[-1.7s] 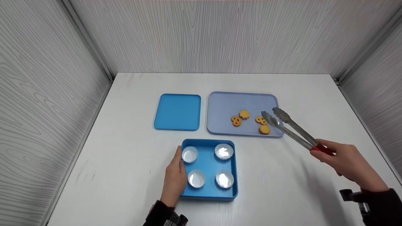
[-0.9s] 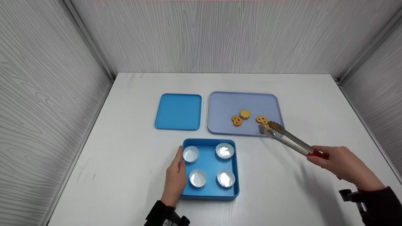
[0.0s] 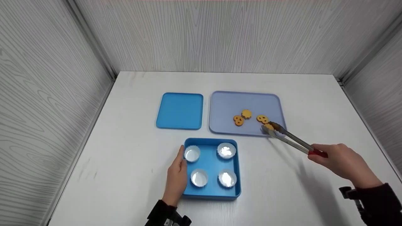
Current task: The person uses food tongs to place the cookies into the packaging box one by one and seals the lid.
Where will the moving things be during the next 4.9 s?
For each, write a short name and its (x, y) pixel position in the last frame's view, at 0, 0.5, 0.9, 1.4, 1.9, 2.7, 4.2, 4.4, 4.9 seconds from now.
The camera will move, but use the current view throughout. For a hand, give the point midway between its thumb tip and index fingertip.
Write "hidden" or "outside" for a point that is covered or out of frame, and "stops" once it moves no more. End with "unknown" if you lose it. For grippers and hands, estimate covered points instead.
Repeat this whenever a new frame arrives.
metal tongs with red handle: (296, 141) (299, 143) (295, 140) (271, 148) (258, 155) (257, 156) (253, 156) (253, 156) (256, 157)
round scalloped cookie: (269, 127) (275, 127) (269, 122) (242, 132) (229, 142) (228, 146) (222, 151) stops
right hand: (307, 155) (311, 156) (308, 154) (288, 158) (275, 163) (272, 160) stops

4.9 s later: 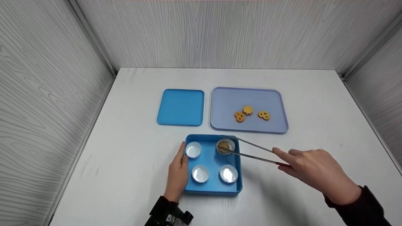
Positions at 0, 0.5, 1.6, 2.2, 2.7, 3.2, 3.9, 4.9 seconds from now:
metal tongs with red handle: (258, 153) (273, 136) (292, 131) (290, 132) (288, 131) (288, 131) (287, 128) (243, 153)
pretzel-shaped cookie: (264, 116) (264, 116) (264, 116) (264, 116) (264, 115) (265, 115) (259, 108) (206, 135)
right hand: (272, 155) (289, 145) (305, 147) (300, 145) (298, 144) (299, 145) (296, 142) (258, 160)

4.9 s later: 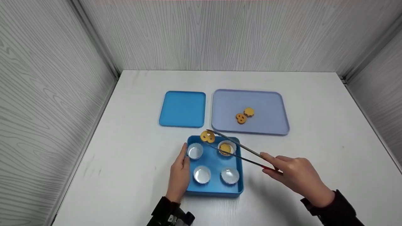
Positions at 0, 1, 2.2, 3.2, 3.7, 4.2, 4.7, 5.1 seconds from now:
metal tongs with red handle: (244, 154) (227, 161) (243, 150) (273, 128) stops
pretzel-shaped cookie: (208, 136) (195, 151) (208, 150) stops
small white baking cup: (195, 151) (195, 149) (208, 149) stops
right hand: (260, 161) (241, 165) (255, 157) (281, 142) (279, 145) (277, 143) stops

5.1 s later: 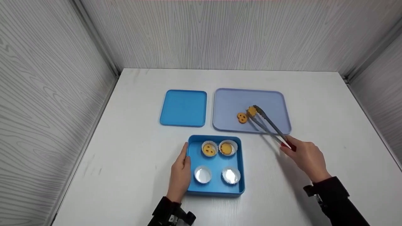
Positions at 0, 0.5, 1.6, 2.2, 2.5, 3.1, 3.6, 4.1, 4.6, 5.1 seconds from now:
metal tongs with red handle: (272, 129) (272, 130) (272, 143) (272, 159) (272, 163) (271, 171) stops
round scalloped cookie: (252, 111) (252, 111) (241, 120) (235, 139) (233, 148) (230, 164) (231, 171) (232, 173) (228, 175) (228, 175)
right hand: (279, 140) (280, 141) (284, 156) (290, 169) (291, 171) (291, 175) stops

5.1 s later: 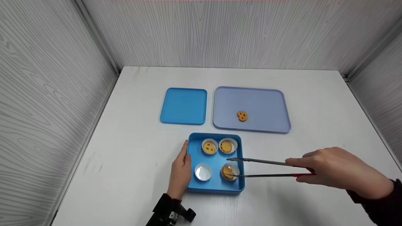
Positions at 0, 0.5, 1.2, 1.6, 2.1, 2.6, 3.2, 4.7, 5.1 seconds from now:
metal tongs with red handle: (272, 169) (274, 157) (278, 132) (280, 123) (272, 126) (271, 127) (273, 127) (250, 158) (247, 166)
pretzel-shaped cookie: (242, 116) (242, 116) (242, 116) (242, 116) (242, 116) (242, 115) (246, 116) (211, 151) (208, 162)
right hand: (292, 171) (292, 160) (294, 139) (291, 133) (284, 137) (283, 138) (284, 136) (266, 161) (261, 167)

